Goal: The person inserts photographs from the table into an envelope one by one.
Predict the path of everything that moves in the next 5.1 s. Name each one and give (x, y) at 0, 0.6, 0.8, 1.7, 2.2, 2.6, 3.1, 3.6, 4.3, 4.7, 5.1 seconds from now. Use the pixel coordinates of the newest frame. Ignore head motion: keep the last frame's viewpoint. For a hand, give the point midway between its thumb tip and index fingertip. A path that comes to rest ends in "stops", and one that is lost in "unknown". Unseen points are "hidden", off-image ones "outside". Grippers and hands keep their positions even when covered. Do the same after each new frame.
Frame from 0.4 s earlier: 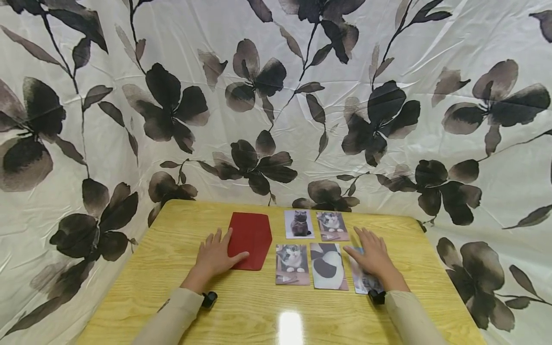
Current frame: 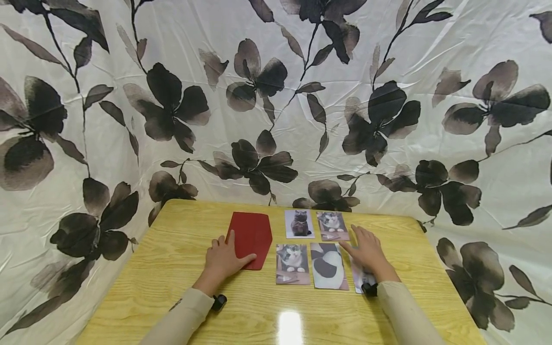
red envelope: (248, 241) (248, 239) (247, 239) (246, 238) (250, 232) (252, 230) (254, 232) stops
photo of gray and white cat: (333, 226) (333, 226) (333, 226) (333, 226) (333, 226) (332, 225) (333, 225) (334, 220) (309, 217) (295, 220) (285, 221)
right hand: (337, 232) (335, 233) (334, 233) (333, 233) (334, 234) (333, 234) (338, 228) (338, 228) (313, 227) (300, 231) (289, 231)

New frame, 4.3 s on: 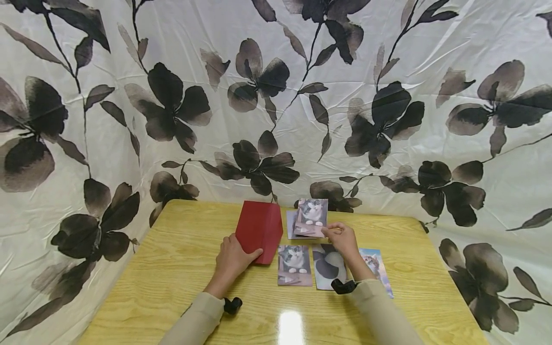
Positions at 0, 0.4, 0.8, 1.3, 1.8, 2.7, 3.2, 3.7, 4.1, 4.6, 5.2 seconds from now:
photo of gray and white cat: (311, 218) (297, 221) (286, 222) (280, 221) (276, 220) (275, 219) (274, 220) (273, 221) stops
right hand: (315, 228) (302, 232) (291, 232) (284, 230) (278, 225) (274, 222) (273, 223) (269, 223) (266, 224) (265, 225) (261, 224)

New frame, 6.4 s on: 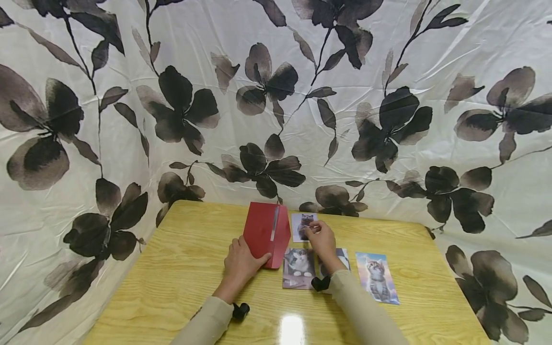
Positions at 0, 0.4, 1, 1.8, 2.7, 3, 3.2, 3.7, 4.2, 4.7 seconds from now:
photo of dark cat on white background: (304, 226) (304, 226) (304, 226) (305, 228) (304, 228) (305, 224) (305, 222) (299, 218) (291, 224) (287, 225)
right hand: (300, 226) (307, 228) (306, 234) (305, 234) (308, 230) (309, 228) (310, 227) (305, 227) (296, 231) (290, 233)

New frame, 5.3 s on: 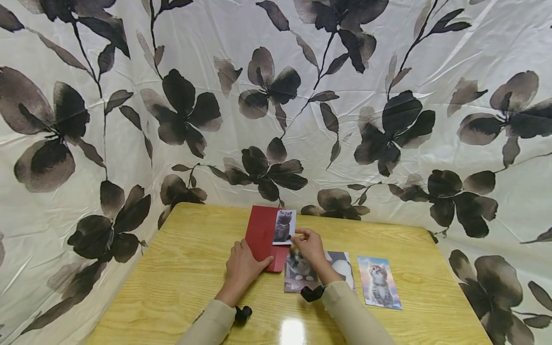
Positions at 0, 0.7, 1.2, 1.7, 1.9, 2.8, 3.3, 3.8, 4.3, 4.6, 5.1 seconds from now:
right hand: (285, 233) (280, 233) (278, 233) (276, 234) (275, 233) (270, 232) (268, 232) (272, 231) (283, 231) (296, 231) (315, 235)

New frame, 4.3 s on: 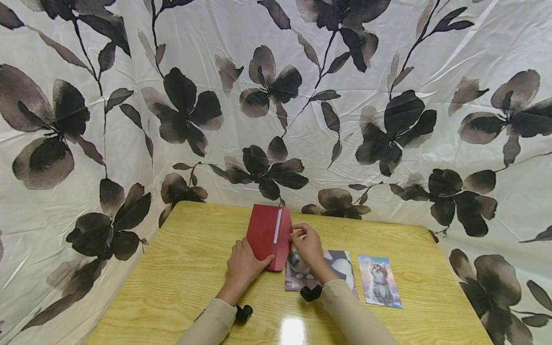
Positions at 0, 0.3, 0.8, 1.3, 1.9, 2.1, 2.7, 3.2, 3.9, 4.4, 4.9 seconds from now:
photo of kitten on pastel background: (380, 281) (380, 281) (380, 281) (380, 281) (380, 281) (380, 281) (380, 281) (380, 281) (377, 282) (375, 273) (373, 249)
right hand: (284, 230) (297, 230) (316, 234) (337, 242) (363, 260) (370, 266) (381, 287) (379, 293) (384, 289) (384, 277) (380, 258)

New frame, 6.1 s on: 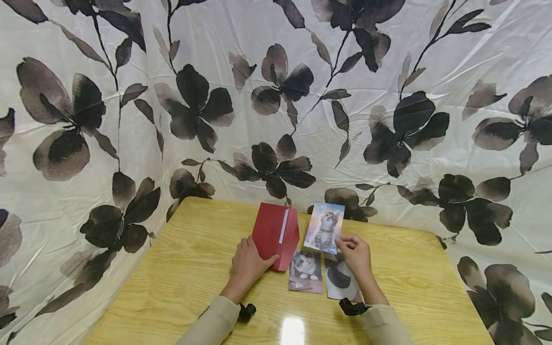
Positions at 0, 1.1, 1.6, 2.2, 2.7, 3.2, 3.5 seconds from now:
photo of kitten on pastel background: (324, 228) (298, 230) (297, 230) (294, 230) (290, 229) stops
right hand: (329, 239) (303, 239) (302, 239) (295, 238) (292, 231) (284, 231) (281, 230)

